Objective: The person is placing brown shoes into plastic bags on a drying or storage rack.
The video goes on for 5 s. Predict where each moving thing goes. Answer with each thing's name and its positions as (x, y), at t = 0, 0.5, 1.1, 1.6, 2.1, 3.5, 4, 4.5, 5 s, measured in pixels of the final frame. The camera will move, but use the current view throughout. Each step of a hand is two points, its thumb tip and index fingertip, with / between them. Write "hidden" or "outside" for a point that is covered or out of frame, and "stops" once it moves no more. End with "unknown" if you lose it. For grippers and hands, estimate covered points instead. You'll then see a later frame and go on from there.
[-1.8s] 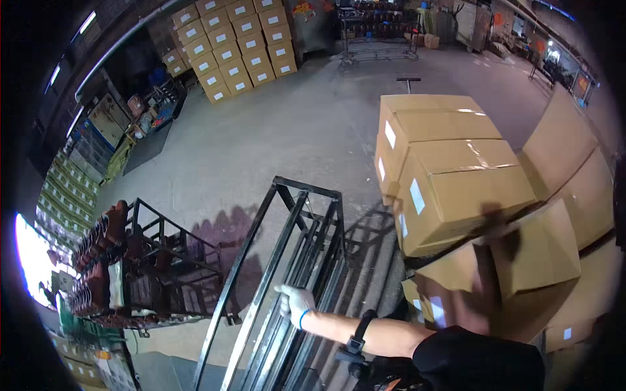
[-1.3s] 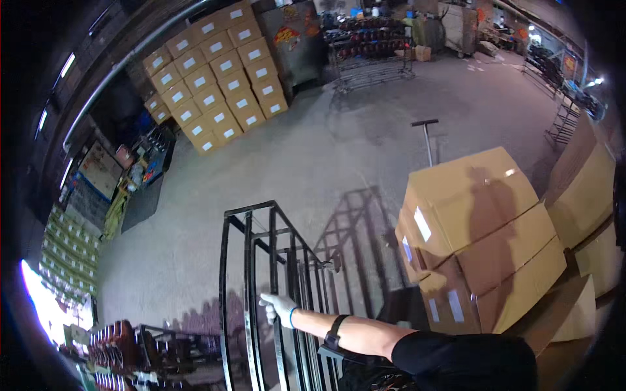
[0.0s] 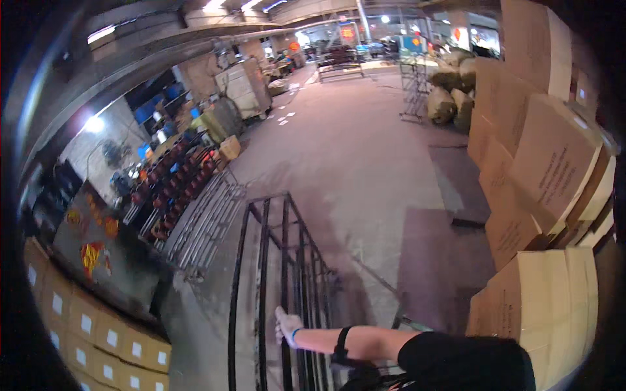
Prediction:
empty black metal rack: (279, 293) (318, 165) (342, 126) hidden hidden hidden hidden hidden hidden
left hand: outside (265, 233)/(261, 244) (387, 251)/(399, 239) unknown
right hand: (278, 304)/(280, 320) (313, 212)/(309, 217) (430, 343)/(430, 341) outside unknown

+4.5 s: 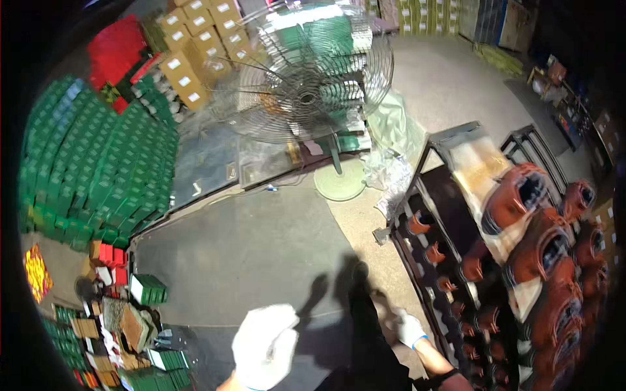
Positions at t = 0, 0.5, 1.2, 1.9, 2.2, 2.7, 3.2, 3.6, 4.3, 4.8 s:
long bunch of clear plastic bags: (389, 178) (389, 178) (355, 241) (378, 239) (390, 234) (401, 248) (409, 269) (397, 263) (401, 254) (408, 291)
clear plastic bag: hidden hidden hidden hidden hidden (525, 295) (569, 282) (538, 241) hidden hidden
clear plastic bag: hidden hidden hidden hidden hidden hidden hidden hidden (535, 380) (563, 304)
left hand: (297, 332)/(293, 324) (310, 275)/(310, 260) (371, 278)/(368, 272) (496, 224)/(495, 216) (494, 237)/(499, 206) (505, 302)/(504, 298) (510, 238)/(511, 231) (513, 275)/(512, 268) (532, 325)/(532, 321) (530, 333)/(531, 322)
right hand: (387, 325)/(395, 314) (371, 204)/(369, 197) (398, 300)/(400, 294) (521, 186)/(521, 184) (519, 213)/(523, 202) (507, 338)/(521, 311) (584, 290)/(583, 281) (539, 249)/(540, 239) (549, 381)/(551, 374) (565, 310)/(568, 299)

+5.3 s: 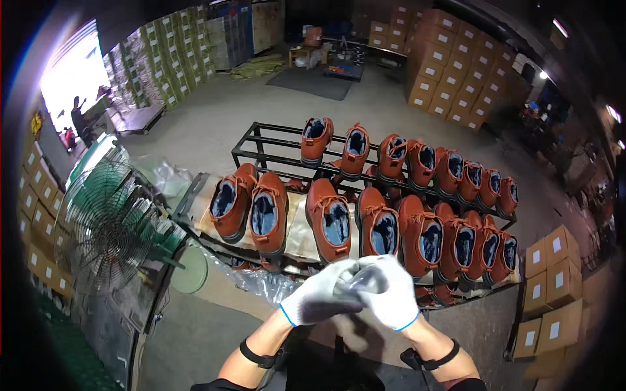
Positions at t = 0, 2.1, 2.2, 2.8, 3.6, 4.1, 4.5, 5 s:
long bunch of clear plastic bags: (274, 286) (307, 297) (309, 296) (366, 325) (376, 300) (408, 321) (398, 296) (385, 304)
clear plastic bag: hidden hidden hidden (457, 318) (455, 230) hidden hidden hidden
clear plastic bag: hidden hidden hidden hidden hidden (479, 324) (478, 242) (472, 238)
left hand: (361, 296)/(363, 277) (412, 272)/(413, 261) (412, 273)/(413, 261) (431, 316)/(429, 308) (449, 275)/(445, 268) (463, 308)/(456, 306) (479, 276)/(478, 261) (468, 278)/(464, 265)
right hand: (362, 294)/(364, 262) (417, 239)/(415, 234) (418, 245)/(415, 239) (462, 317)/(457, 306) (450, 246)/(448, 244) (492, 308)/(489, 303) (486, 237)/(485, 233) (469, 251)/(467, 245)

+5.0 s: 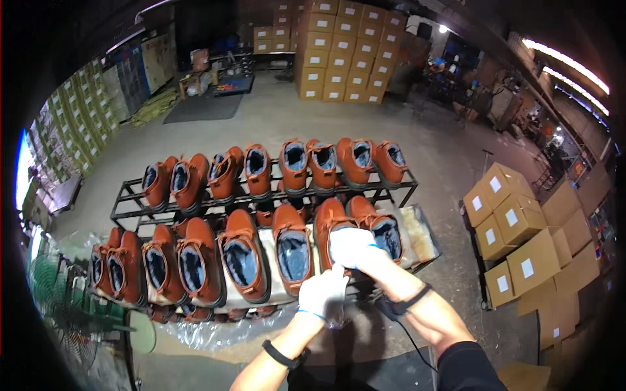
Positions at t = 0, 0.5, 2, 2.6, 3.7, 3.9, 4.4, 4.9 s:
long bunch of clear plastic bags: (245, 329) (291, 348) (275, 341) (260, 325) (242, 332) (238, 331) (233, 339) (236, 346)
left hand: (349, 281)/(340, 267) (365, 305)/(355, 308) (338, 306)/(330, 300) (333, 326)/(328, 324) (311, 320)/(310, 315) (318, 329)/(316, 327) (312, 314)/(311, 312) (305, 336)/(307, 324)
right hand: (340, 250)/(339, 242) (433, 293)/(425, 285) (431, 313)/(428, 308) (335, 308)/(335, 305) (347, 317)/(345, 316) (316, 301)/(316, 300) (317, 317)/(314, 302) (308, 334)/(304, 320)

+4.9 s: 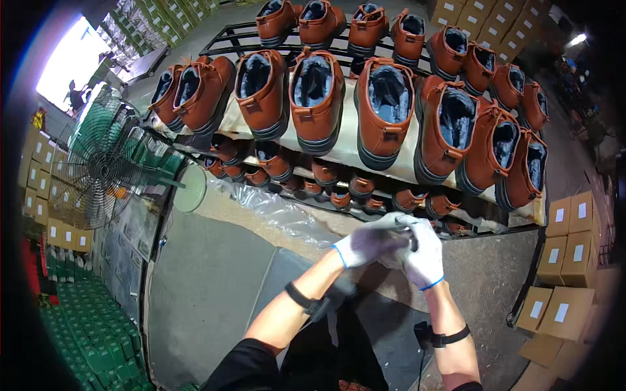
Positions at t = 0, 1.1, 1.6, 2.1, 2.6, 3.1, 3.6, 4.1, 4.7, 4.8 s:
long bunch of clear plastic bags: (298, 223) (270, 210) (250, 205) (250, 194) (241, 206) (237, 199) (205, 201) (211, 200) (205, 190) (201, 194)
clear plastic bag: hidden hidden (338, 221) (351, 206) hidden hidden hidden hidden hidden hidden
clear plastic bag: hidden hidden hidden hidden hidden hidden (341, 217) (266, 169) hidden hidden
brown fur-lined shoe: (325, 176) (345, 196) (344, 181) hidden hidden hidden hidden hidden hidden hidden
brown fur-lined shoe: hidden hidden (306, 170) (318, 181) (317, 187) (309, 174) (300, 169) hidden hidden hidden
brown fur-lined shoe: (276, 164) (276, 164) (276, 164) (276, 164) (276, 164) (276, 164) (276, 164) (259, 173) (266, 166) (258, 165)
left hand: (388, 241)/(396, 226) (357, 236)/(357, 234) (338, 231)/(343, 219) (323, 199)/(320, 196) (319, 219)/(319, 218) (330, 185)/(332, 177) (256, 179)/(256, 168) (268, 205)/(272, 201) (280, 175)/(282, 165) (275, 176)/(276, 158)
right hand: (400, 238)/(404, 218) (359, 203)/(365, 202) (348, 224)/(348, 207) (372, 211)/(371, 206) (323, 189)/(328, 183) (311, 205)/(321, 167) (352, 221)/(352, 211) (267, 174)/(268, 163) (261, 194)/(275, 158) (260, 194)/(267, 160)

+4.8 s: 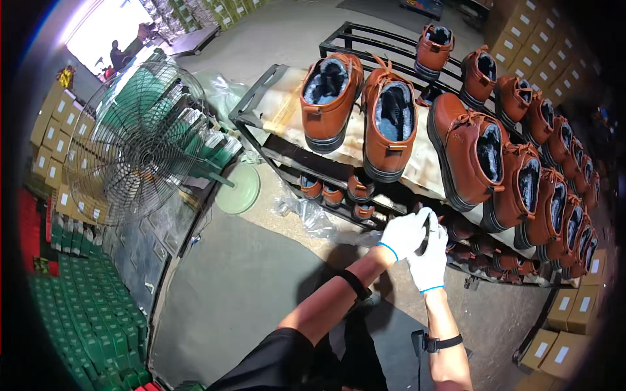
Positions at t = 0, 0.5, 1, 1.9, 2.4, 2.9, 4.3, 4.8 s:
long bunch of clear plastic bags: (321, 223) (334, 221) (298, 207) (304, 211) (277, 208) (271, 206) (301, 209) (294, 203)
clear plastic bag: hidden hidden hidden (361, 224) (355, 235) (312, 195) hidden hidden
brown fur-lined shoe: (360, 186) (360, 186) (367, 196) (376, 172) stops
brown fur-lined shoe: (334, 195) (334, 195) (334, 195) (334, 195) (334, 195) hidden (345, 204) (341, 198)
left hand: (425, 227)/(425, 207) (334, 212)/(335, 206) (365, 230)/(366, 226) (353, 230)/(356, 220) (315, 200)/(314, 190) (312, 218)/(315, 209) (341, 229)/(343, 225) (342, 210)/(343, 200)
right hand: (413, 246)/(434, 215) (441, 267)/(438, 262) (382, 194)/(384, 190) (358, 233)/(368, 213) (372, 236)/(374, 232) (313, 200)/(313, 190) (349, 198)/(348, 192) (334, 220)/(338, 198)

